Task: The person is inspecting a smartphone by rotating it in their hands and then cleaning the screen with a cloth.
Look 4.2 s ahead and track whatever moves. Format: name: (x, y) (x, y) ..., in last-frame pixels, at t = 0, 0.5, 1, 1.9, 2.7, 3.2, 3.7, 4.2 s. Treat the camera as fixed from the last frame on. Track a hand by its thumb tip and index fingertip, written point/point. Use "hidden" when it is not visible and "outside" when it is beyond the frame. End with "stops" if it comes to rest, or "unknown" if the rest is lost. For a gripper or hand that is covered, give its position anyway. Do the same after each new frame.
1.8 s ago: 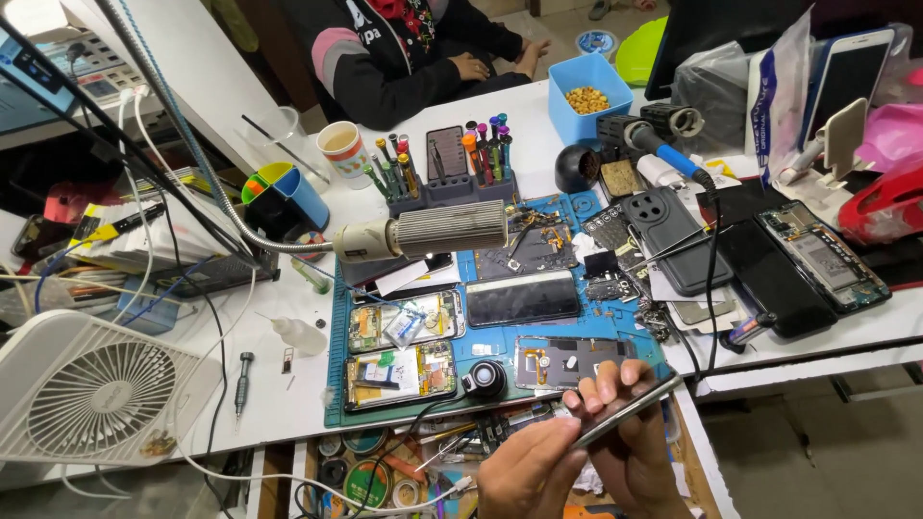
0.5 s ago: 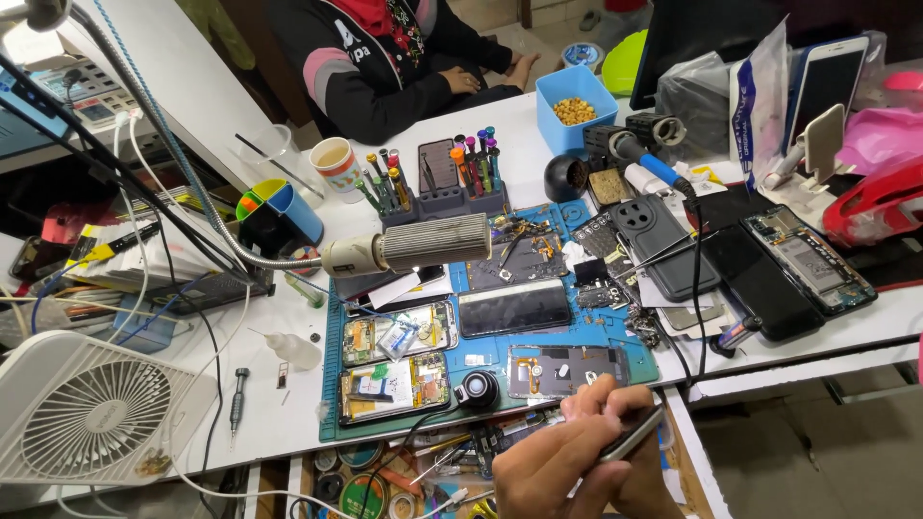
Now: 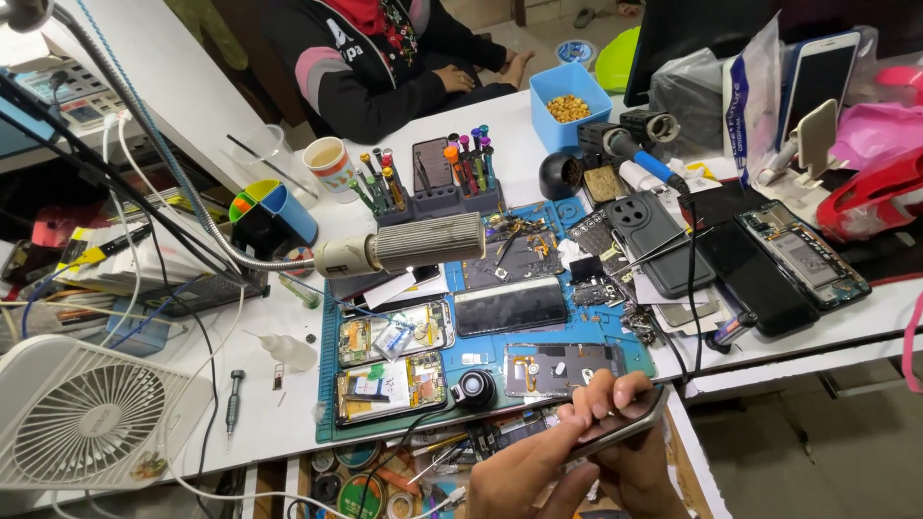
light blue smartphone: (617, 428) (626, 424) (616, 413) (596, 403) (601, 409) (606, 415) (587, 410) (569, 414)
left hand: (595, 467)/(587, 417) (604, 475)/(601, 432) (587, 448)/(587, 422) (569, 435)/(564, 399) (569, 431)/(569, 399) (568, 432)/(563, 420) (566, 439)/(539, 394) (535, 490)/(536, 449)
right hand: (595, 443)/(620, 409) (593, 442)/(626, 416) (577, 433)/(616, 410) (584, 421)/(592, 397) (587, 430)/(592, 406) (574, 436)/(583, 411) (595, 420)/(592, 393) (578, 428)/(585, 344)

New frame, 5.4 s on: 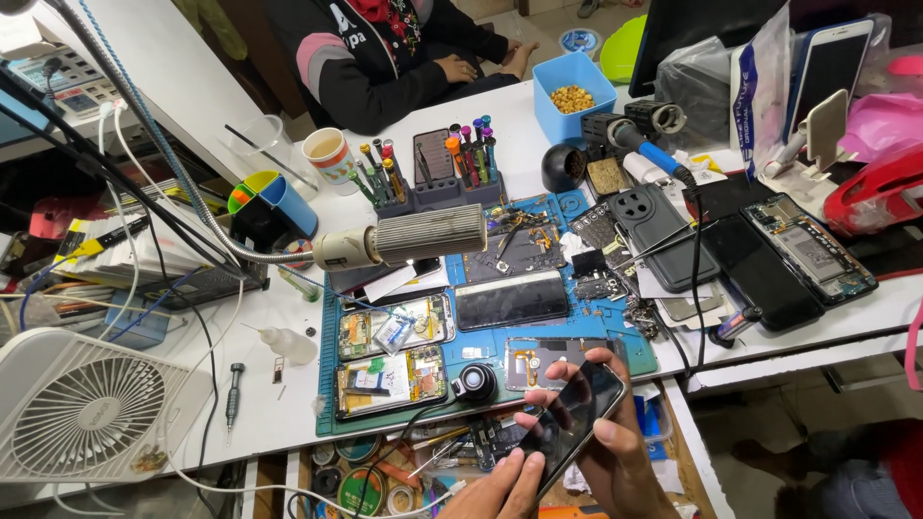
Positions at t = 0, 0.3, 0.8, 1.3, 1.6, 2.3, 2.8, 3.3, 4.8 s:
light blue smartphone: (568, 424) (565, 422) (555, 474) (558, 490) (557, 481) (553, 442) (585, 426) (573, 429) (552, 450)
left hand: (556, 515)/(541, 456) outside/(538, 456) (508, 473)/(501, 417) (521, 457)/(534, 461) (561, 476)/(564, 457) (574, 501)/(518, 470) (537, 483)/(532, 457) (529, 449)/(525, 415) (553, 443)/(548, 382)
right hand: (598, 416)/(586, 362) (589, 416)/(584, 358) (561, 472)/(547, 446) (558, 494)/(535, 484) (551, 481)/(549, 485) (576, 423)/(560, 411) (608, 427)/(610, 408) (587, 422)/(585, 387) (537, 500)/(546, 397)

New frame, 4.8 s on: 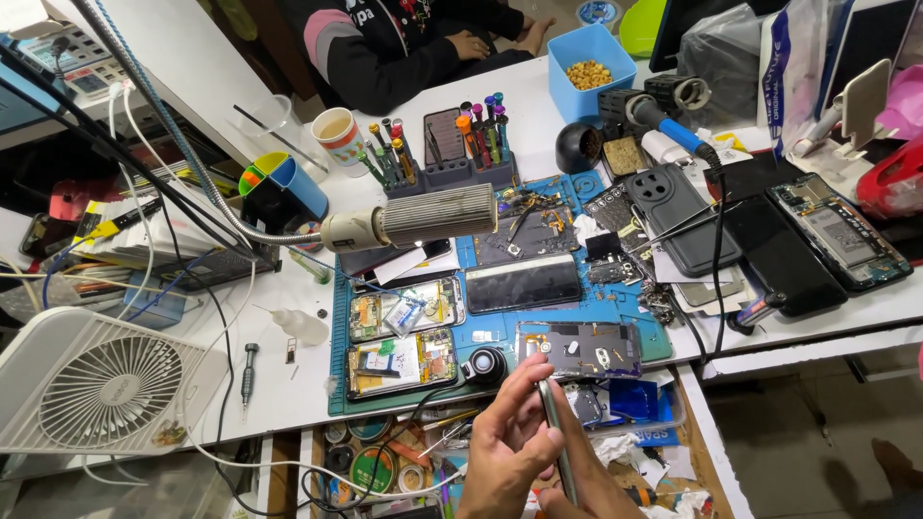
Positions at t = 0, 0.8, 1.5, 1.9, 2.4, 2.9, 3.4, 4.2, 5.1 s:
light blue smartphone: (557, 437) (559, 439) (560, 444) (562, 444) (561, 446) (561, 442) (572, 447) (490, 447) (516, 403)
left hand: (557, 430)/(554, 369) (563, 448)/(549, 367) (555, 449)/(556, 374) (557, 437)/(554, 374) (559, 441)/(554, 373) (576, 461)/(543, 366) outside/(544, 404) (483, 494)/(454, 431) (486, 471)/(482, 419)
right hand: (542, 485)/(553, 383) (540, 477)/(552, 388) (546, 487)/(553, 392) (557, 490)/(554, 391) (549, 488)/(550, 391) (539, 480)/(551, 390) (563, 500)/(556, 410) (528, 465)/(497, 448) (547, 436)/(520, 417)

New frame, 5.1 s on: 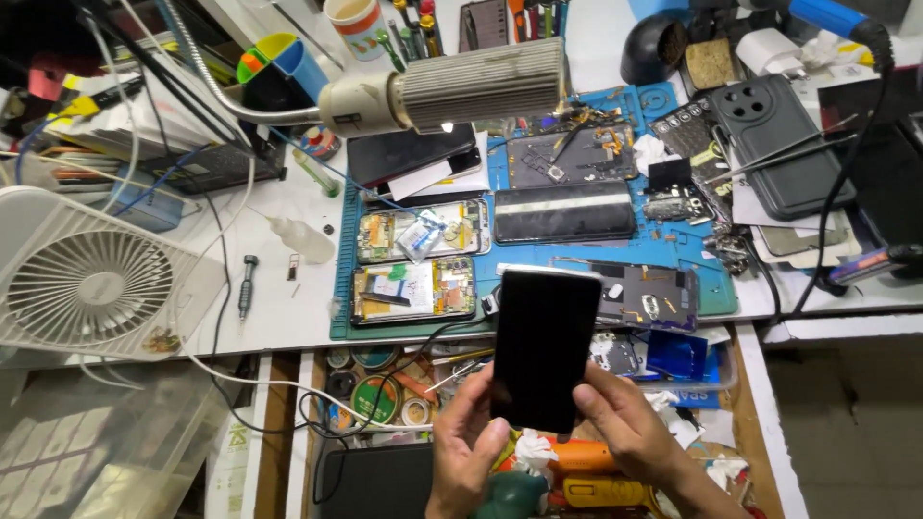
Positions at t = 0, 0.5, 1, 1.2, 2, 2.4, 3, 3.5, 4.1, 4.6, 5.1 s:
light blue smartphone: (544, 349) (511, 392) (789, 367) (766, 367) (573, 386) (575, 377) (578, 417) (578, 398) (522, 417) (269, 368) (252, 321)
crumpled white cloth: (672, 418) (666, 413) (661, 410) (651, 418) (591, 470) (611, 419) (548, 369) (508, 374) hidden hidden hidden
left hand: (502, 421)/(501, 362) (506, 424)/(516, 402) (634, 442)/(662, 420) (649, 442)/(642, 435) (601, 479)/(604, 471) (612, 411)/(606, 410) (548, 367)/(532, 358) (514, 375)/(495, 369) (573, 481)/(513, 427) (289, 399)/(262, 370) (274, 347)/(245, 316)
right hand: (577, 389)/(545, 364) (586, 402)/(548, 361) (821, 379)/(770, 337) (801, 378)/(738, 345) (646, 371)/(535, 394) (623, 372)/(568, 423) (611, 392)/(544, 458) (640, 384)/(566, 468) (595, 455)/(513, 391) (528, 500)/(476, 446) (522, 487)/(488, 458)

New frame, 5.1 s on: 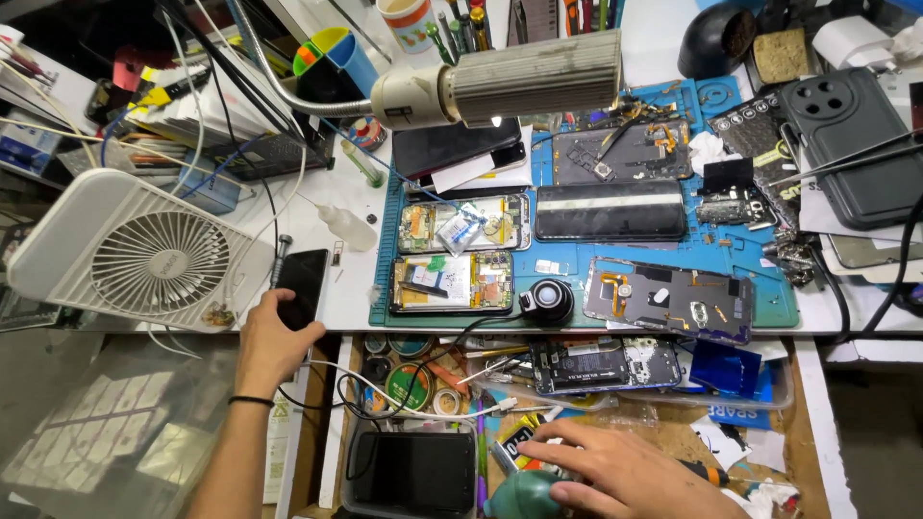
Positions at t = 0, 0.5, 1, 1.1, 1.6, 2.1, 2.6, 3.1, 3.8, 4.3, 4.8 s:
round black lamp with lens: (548, 300) (548, 300) (548, 300) (548, 300) (548, 300) (559, 308) (541, 316) (529, 335) (526, 308) (545, 295) (491, 312)
left hand: (316, 326)/(291, 296) (315, 307)/(282, 282) (515, 431)/(512, 397) (542, 472)/(551, 434) (532, 340)/(541, 290) (553, 336)/(574, 283) (548, 353)/(536, 276) (507, 337)/(520, 305) (540, 335)/(512, 292) (558, 319)/(537, 278) (492, 333)/(479, 294)
right hand: (550, 482)/(516, 450) (637, 475)/(598, 443) outside/(542, 418) (546, 438)/(535, 438) (529, 492)/(564, 466) (533, 478)/(574, 471) (536, 331)/(537, 267) (569, 385)/(575, 376) (537, 474)/(544, 453) (556, 459)/(566, 463) (572, 481)/(527, 444)

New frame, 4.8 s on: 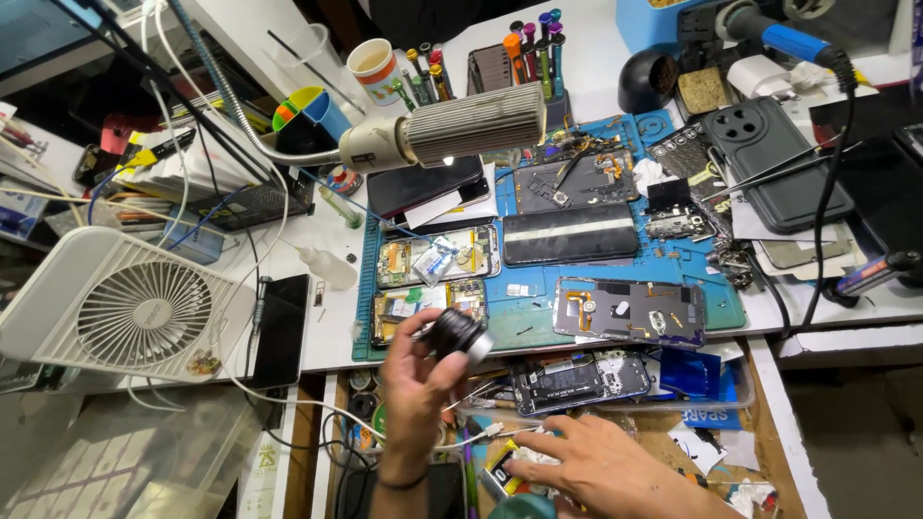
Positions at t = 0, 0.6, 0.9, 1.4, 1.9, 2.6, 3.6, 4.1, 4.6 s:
round black lamp with lens: (459, 339) (392, 399) (392, 395) (377, 404) (387, 407) stops
left hand: (459, 358)/(446, 323) (399, 420)/(401, 383) (401, 421)/(397, 387) (386, 427)/(376, 391) (393, 433)/(383, 395) (393, 416)/(384, 388) (520, 327)/(509, 333) (526, 321)/(516, 330) (562, 307)/(539, 320)
right hand: (552, 502)/(507, 469) (555, 317)/(548, 327) (554, 323)/(543, 325) (559, 321)/(548, 326) (561, 317)/(548, 325) (566, 308)/(557, 314) (610, 277)/(611, 265) (567, 317)/(565, 319) (562, 304)/(563, 337)

